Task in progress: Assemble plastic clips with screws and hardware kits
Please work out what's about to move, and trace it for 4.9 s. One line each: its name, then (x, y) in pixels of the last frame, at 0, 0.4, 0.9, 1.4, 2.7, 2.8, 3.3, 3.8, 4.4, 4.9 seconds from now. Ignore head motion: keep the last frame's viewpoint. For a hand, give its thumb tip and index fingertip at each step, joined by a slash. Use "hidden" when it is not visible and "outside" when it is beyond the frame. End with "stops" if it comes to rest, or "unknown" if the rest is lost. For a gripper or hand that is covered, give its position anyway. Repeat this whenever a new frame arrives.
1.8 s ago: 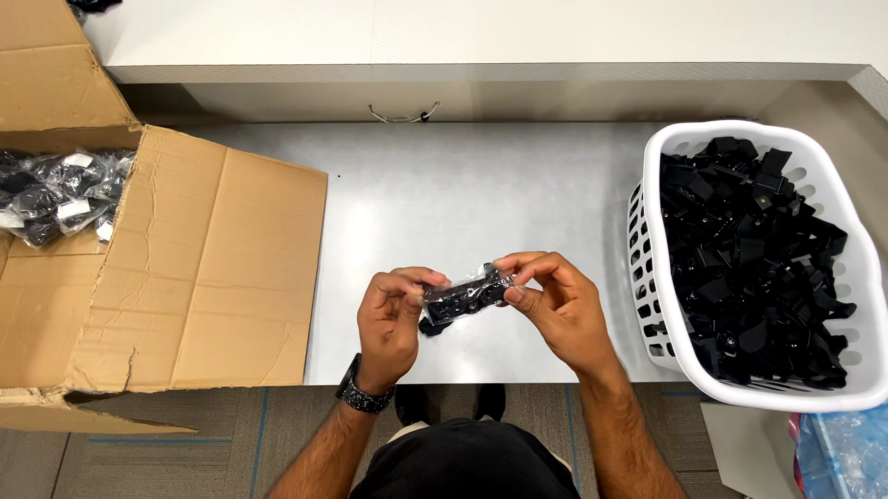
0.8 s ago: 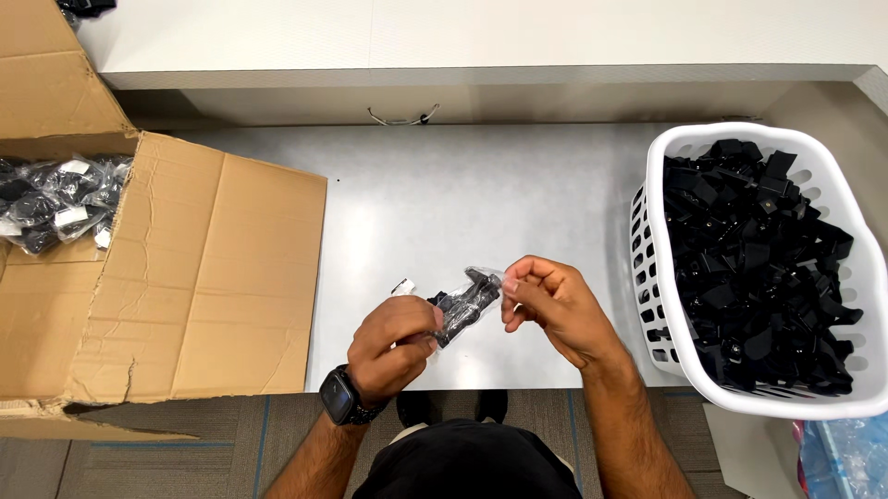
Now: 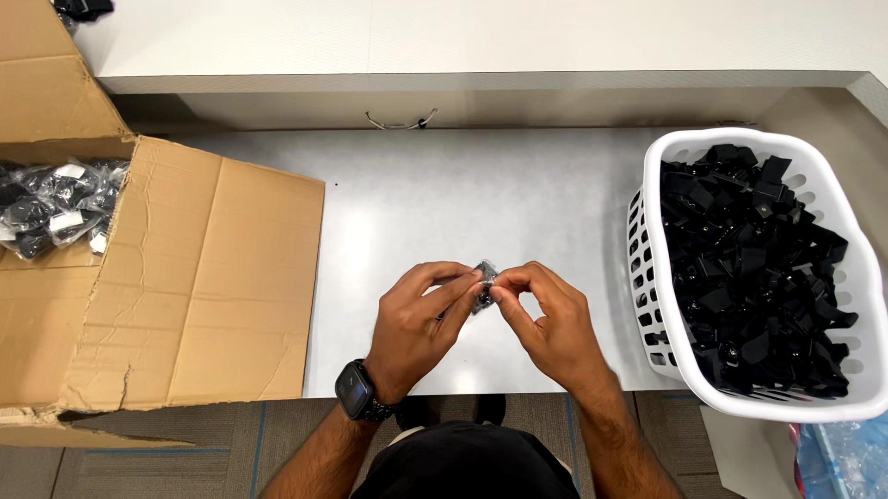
black plastic phone clamp: (481, 288) (474, 297) (478, 300) (468, 301) (457, 289) (458, 290) (458, 286) (458, 283) (442, 298) (451, 293)
small clear plastic bag: (481, 286) (474, 291) (477, 299) (471, 294) (457, 289) (458, 289) (484, 296) (464, 283) (445, 298) (448, 293)
left hand: (477, 286)/(482, 274) (466, 274)/(467, 271) (464, 277)/(472, 276) (467, 286)/(472, 286) (431, 275)/(440, 281) (437, 276)/(445, 284) (466, 286)/(479, 295) (412, 278)/(415, 266) (392, 278)/(399, 291) (413, 286)/(417, 270)
right hand: (496, 290)/(494, 286) (489, 283)/(484, 271) (490, 289)/(482, 262) (477, 296)/(472, 284) (481, 298)/(474, 290) (474, 292)/(466, 287) (479, 290)/(468, 281) (495, 291)/(489, 272) (479, 318)/(475, 281) (484, 312)/(479, 288)

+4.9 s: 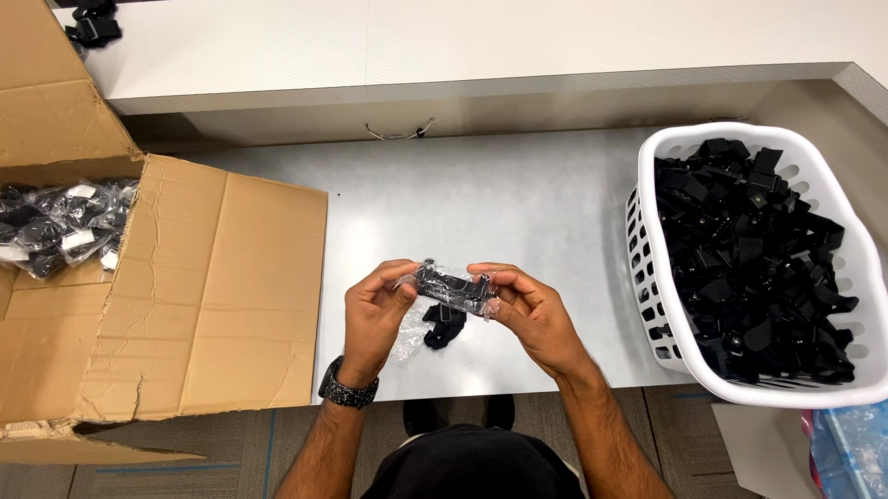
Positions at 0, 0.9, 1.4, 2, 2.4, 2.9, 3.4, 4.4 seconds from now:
black plastic phone clamp: (452, 288) (470, 291) (481, 307) (475, 307) (467, 302) (461, 307) (452, 303) (495, 285)
small clear plastic bag: (450, 288) (460, 290) (465, 304) (462, 299) (454, 297) (439, 306) (427, 298) (382, 272)
left hand: (415, 282)/(419, 268) (426, 266)/(432, 281) (453, 280)/(444, 287) (438, 253)/(442, 267) (444, 291)/(425, 290) (418, 287)/(418, 306) (391, 279)/(388, 289) (349, 276)/(356, 269)
right hand: (485, 305)/(480, 283) (506, 294)/(483, 286) (522, 312)/(494, 307) (510, 325)/(494, 319) (495, 314)/(487, 311) (474, 312)/(480, 309) (468, 314)/(469, 313) (507, 301)/(512, 299)

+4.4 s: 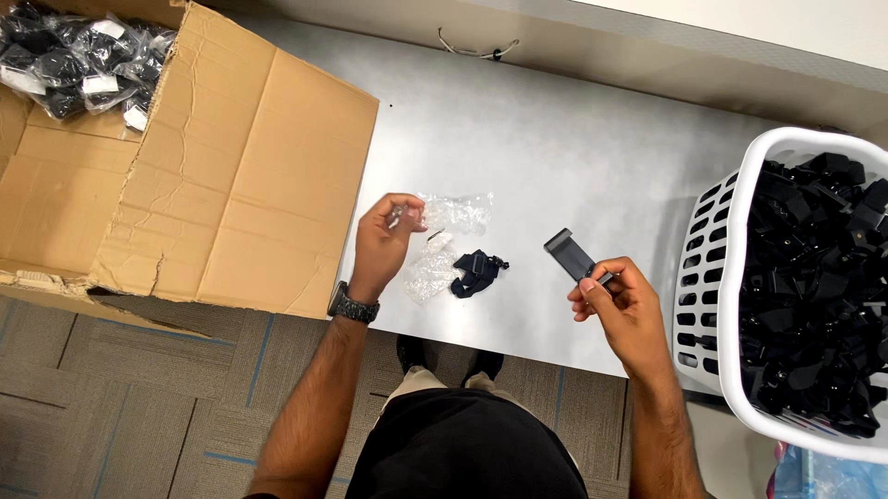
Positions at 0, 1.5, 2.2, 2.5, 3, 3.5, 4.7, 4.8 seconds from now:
black plastic phone clamp: (576, 261) (639, 305) (615, 256) (596, 251) (600, 278) (564, 277) (548, 263) (546, 263)
black strap with mount: (476, 273) (508, 277) (554, 269) (560, 282) (565, 321) (540, 317) (553, 342) (555, 343)
small clear plastic bag: (451, 212) (440, 274) stops
left hand: (414, 207)/(423, 202) (507, 275)/(498, 269) (546, 270)/(537, 251) (540, 290)/(550, 250) (543, 267)/(553, 277) (545, 274)/(534, 271) (548, 293)/(544, 290) (554, 293)/(545, 292)
right hand: (586, 281)/(590, 281) (641, 327)/(652, 299) (602, 274)/(596, 253) (590, 267)/(568, 247) (585, 304)/(578, 271) (558, 308)/(552, 268) (567, 286)/(539, 265) (566, 285)/(537, 265)

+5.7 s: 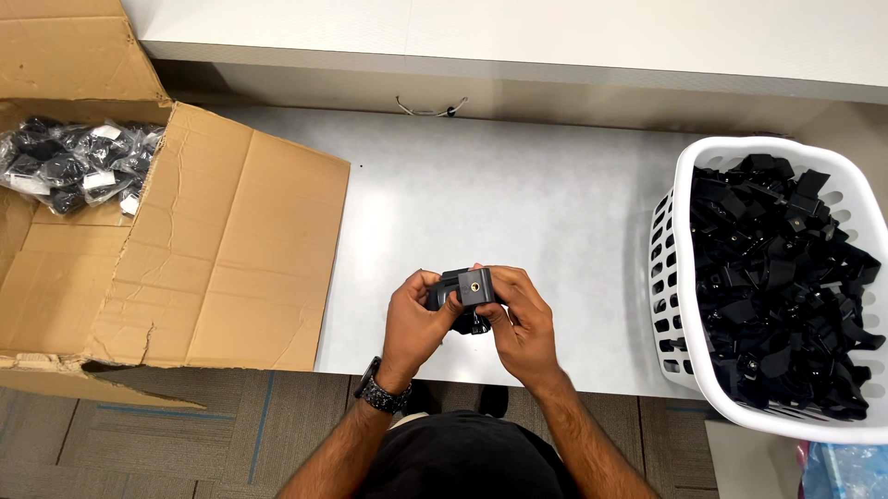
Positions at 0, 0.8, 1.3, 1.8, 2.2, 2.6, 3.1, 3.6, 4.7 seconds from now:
black plastic phone clamp: (475, 288) (499, 267) (489, 267) (486, 260) (490, 268) (482, 269) (499, 288) (498, 295) (481, 273)
black strap with mount: (458, 305) (465, 313) (455, 297) (450, 285) (454, 300) (443, 274) (453, 289) (450, 288) (440, 280)
left hand: (468, 288)/(449, 291) (476, 288)/(486, 283) (480, 286)/(474, 280) (480, 283)/(471, 273) (484, 286)/(485, 279) (471, 281)/(461, 274) (482, 301)/(473, 291) (480, 297)/(471, 288) (469, 286)/(460, 278)
right hand: (483, 300)/(474, 277) (492, 290)/(494, 267) (498, 291)/(499, 275) (492, 283)/(489, 266) (495, 289)/(499, 282) (474, 310)/(482, 265) (490, 308)/(492, 282) (481, 259)/(478, 266) (488, 258)/(480, 275)

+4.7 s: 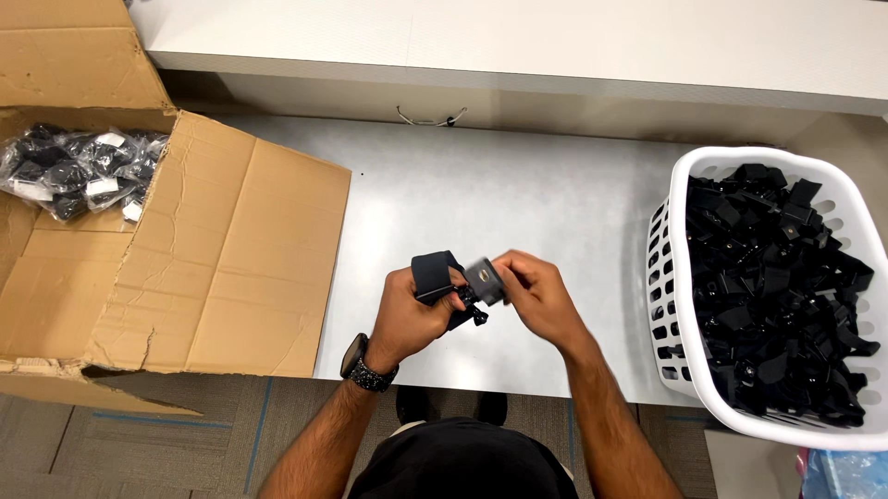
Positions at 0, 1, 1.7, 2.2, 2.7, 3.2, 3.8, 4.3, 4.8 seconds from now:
black plastic phone clamp: (484, 280) (504, 318) (496, 290) (504, 306) (472, 255) (522, 251) (660, 289) outside outside
black strap with mount: (444, 287) (469, 335) (465, 291) (472, 290) (473, 319) (509, 316) (640, 337) (880, 308) outside
left hand: (473, 293)/(464, 285) (503, 320)/(502, 319) (483, 302)/(468, 295) (480, 308)/(481, 296) (468, 271)/(487, 280) (495, 283)/(505, 294) (591, 324)/(624, 332) (586, 349)/(595, 355) (559, 345)/(566, 351)
right hand: (491, 266)/(483, 282) (500, 353)/(490, 302) (494, 271)/(494, 302) (502, 275)/(492, 310) (487, 343)/(501, 296) (540, 334)/(538, 333) (690, 339)/(675, 348) outside outside

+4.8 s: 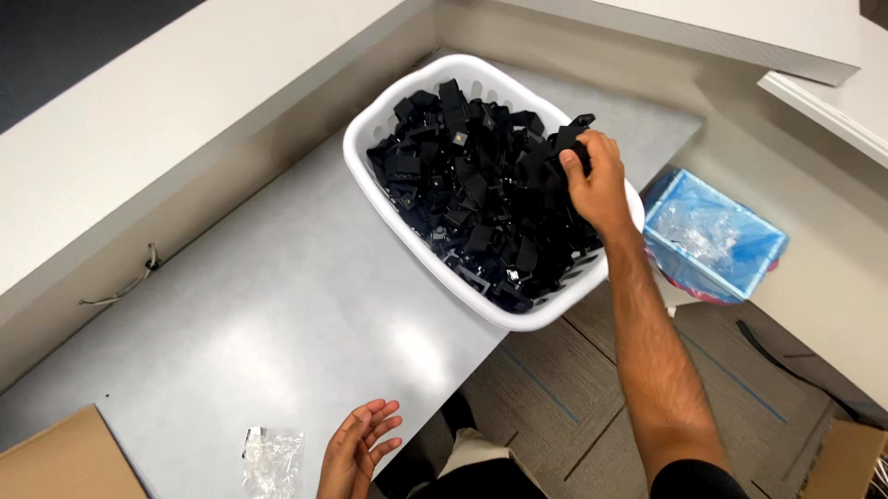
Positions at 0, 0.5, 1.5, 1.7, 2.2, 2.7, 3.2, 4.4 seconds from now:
black strap with mount: (552, 166) (511, 153) hidden hidden hidden hidden hidden hidden
small clear plastic bag: (272, 467) (272, 467) (288, 468) (295, 461) (291, 498) outside (308, 486) (535, 361)
clear plastic bag with white label: (265, 450) (265, 450) (270, 441) (275, 443) (248, 457) (304, 466) (322, 464) (538, 327)
left hand: (365, 413)/(383, 403) (332, 443)/(349, 434) (293, 475)/(268, 462) (288, 486)/(254, 477) outside outside outside (548, 346)/(547, 323)
right hand: (566, 151)/(572, 147) (509, 165)/(521, 156) (255, 419)/(247, 412) (281, 469)/(259, 427) (240, 469)/(240, 451) (299, 475)/(301, 464) (323, 467)/(327, 454) (550, 393)/(553, 323)

